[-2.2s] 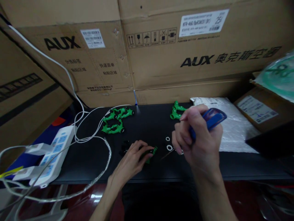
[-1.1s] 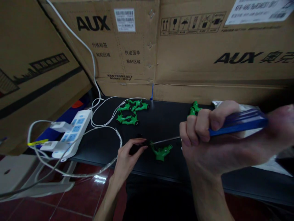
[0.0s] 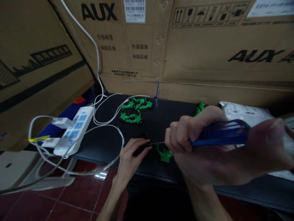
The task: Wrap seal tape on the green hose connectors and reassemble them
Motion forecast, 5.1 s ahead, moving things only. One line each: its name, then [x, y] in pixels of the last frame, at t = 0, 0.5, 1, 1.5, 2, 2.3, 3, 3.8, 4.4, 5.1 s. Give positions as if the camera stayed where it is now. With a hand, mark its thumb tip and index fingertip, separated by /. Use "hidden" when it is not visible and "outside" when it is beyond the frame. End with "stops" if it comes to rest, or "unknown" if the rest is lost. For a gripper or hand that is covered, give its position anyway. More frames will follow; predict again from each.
blue-handled screwdriver: [198, 140] [223, 142] [157, 136] [151, 140] [152, 141] [149, 143] [149, 143] [214, 150] [280, 149] [225, 132]
green Y-shaped hose connector: [164, 155] [164, 155] [164, 155] [164, 155] [164, 155] [164, 155] [164, 155] [164, 155] [169, 154] [172, 154]
small black valve knob: [148, 144] [143, 141] [140, 138] [141, 140] [141, 139] [141, 139] [142, 139] hidden hidden hidden
left hand: [149, 148]/[150, 141] [143, 144]/[145, 138] [137, 137]/[135, 133] [140, 139]/[138, 138] [137, 141]/[138, 134] [140, 144]/[140, 145] [140, 146]/[139, 139] [151, 149]/[154, 136] [164, 152]/[167, 142] [168, 151]/[167, 144]

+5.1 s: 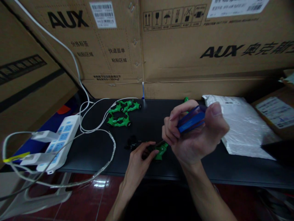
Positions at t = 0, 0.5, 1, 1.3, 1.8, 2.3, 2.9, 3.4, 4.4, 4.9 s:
blue-handled screwdriver: [181, 127] [160, 123] [142, 120] [140, 124] [152, 115] [151, 114] [154, 112] [155, 114] [155, 120] [157, 121]
right hand: [214, 96]/[178, 121] [157, 96]/[167, 104] [135, 109]/[137, 119] [127, 104]/[130, 108] [146, 103]/[150, 103] [143, 125]/[149, 109] [151, 116]/[156, 106] [144, 133]/[146, 112] [162, 100]/[146, 113] [164, 101]/[148, 114]

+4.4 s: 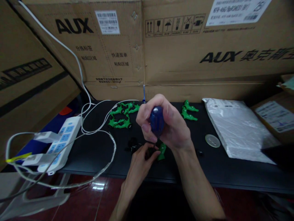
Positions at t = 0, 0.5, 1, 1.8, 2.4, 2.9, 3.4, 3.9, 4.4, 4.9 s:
blue-handled screwdriver: [157, 124] [159, 124] [159, 126] [160, 127] [160, 121] [161, 120] [157, 119] [157, 118] [151, 119] [196, 119]
left hand: [158, 152]/[157, 150] [158, 152]/[157, 150] [158, 152]/[157, 149] [158, 152]/[157, 149] [152, 150]/[158, 148] [150, 149]/[157, 148] [151, 149]/[152, 145] [150, 150]/[155, 147] [152, 151]/[157, 149] [154, 149]/[159, 149]
right hand: [164, 105]/[148, 117] [166, 106]/[150, 118] [170, 110]/[147, 120] [164, 105]/[145, 121] [147, 131]/[156, 112] [133, 133]/[138, 123] [128, 137]/[139, 124] [127, 136]/[137, 124] [126, 135]/[137, 123] [195, 92]/[191, 107]

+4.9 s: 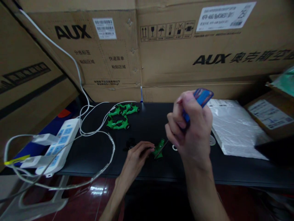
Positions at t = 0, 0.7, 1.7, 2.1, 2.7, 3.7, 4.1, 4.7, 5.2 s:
blue-handled screwdriver: [186, 116] [221, 146] [272, 160] [247, 153] [232, 148] [230, 150] stops
green Y-shaped hose connector: [158, 150] [156, 150] [156, 150] [156, 150] [158, 148] [161, 142] [163, 140] [169, 133] [169, 135]
black connector nut with white washer: hidden hidden hidden hidden hidden [163, 150] [171, 141] [164, 133] [162, 134]
small black valve knob: [151, 150] [131, 144] [132, 144] hidden hidden hidden hidden hidden hidden
left hand: [152, 149]/[156, 148] [129, 145]/[129, 144] [127, 148]/[128, 145] [149, 157]/[152, 154] [150, 158]/[168, 155] [154, 150]/[168, 146] [166, 144]/[175, 138] [167, 137]/[166, 129] [163, 136]/[164, 130]
right hand: [182, 92]/[180, 105] [219, 127]/[213, 134] outside/[264, 141] unknown

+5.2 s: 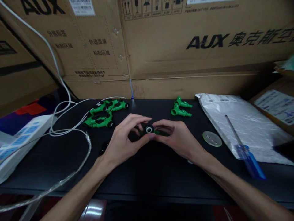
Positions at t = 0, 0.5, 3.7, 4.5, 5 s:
green Y-shaped hose connector: [158, 131] [152, 132] [152, 145] [146, 144] [143, 146]
roll of white seal tape: [212, 139] [212, 139] [212, 139] [208, 133] [156, 137]
black connector nut with white washer: [149, 130] [150, 131] [147, 147] [146, 146] [142, 143]
left hand: [151, 133]/[151, 124] [153, 137]/[155, 124] [146, 153]/[146, 149] [147, 154]/[146, 139] [146, 150]/[143, 134]
right hand: [148, 136]/[149, 131] [149, 138]/[147, 132] [204, 174]/[195, 159] [199, 132]/[200, 127] [147, 148]/[152, 144]

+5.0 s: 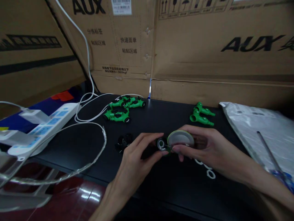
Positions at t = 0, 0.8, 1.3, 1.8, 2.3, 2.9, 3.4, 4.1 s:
roll of white seal tape: [181, 141] [182, 142] [181, 141] [181, 141] [182, 137] [188, 136] [233, 150] [239, 158]
black connector nut with white washer: [161, 144] [164, 147] [163, 149] [160, 149] [157, 142] [170, 137] [206, 145] [211, 151]
left hand: [164, 152]/[164, 135] [166, 154]/[166, 141] [163, 155]/[166, 142] [163, 156]/[163, 142] [160, 150]/[160, 136] [165, 143]/[171, 139] [218, 156]/[214, 152] [226, 166]/[221, 159]
right hand: [170, 150]/[175, 148] [176, 146]/[179, 150] [173, 146]/[176, 151] [170, 149]/[172, 147] [173, 137]/[169, 138] [182, 136]/[174, 129] [227, 149]/[217, 145] [232, 156]/[221, 146]

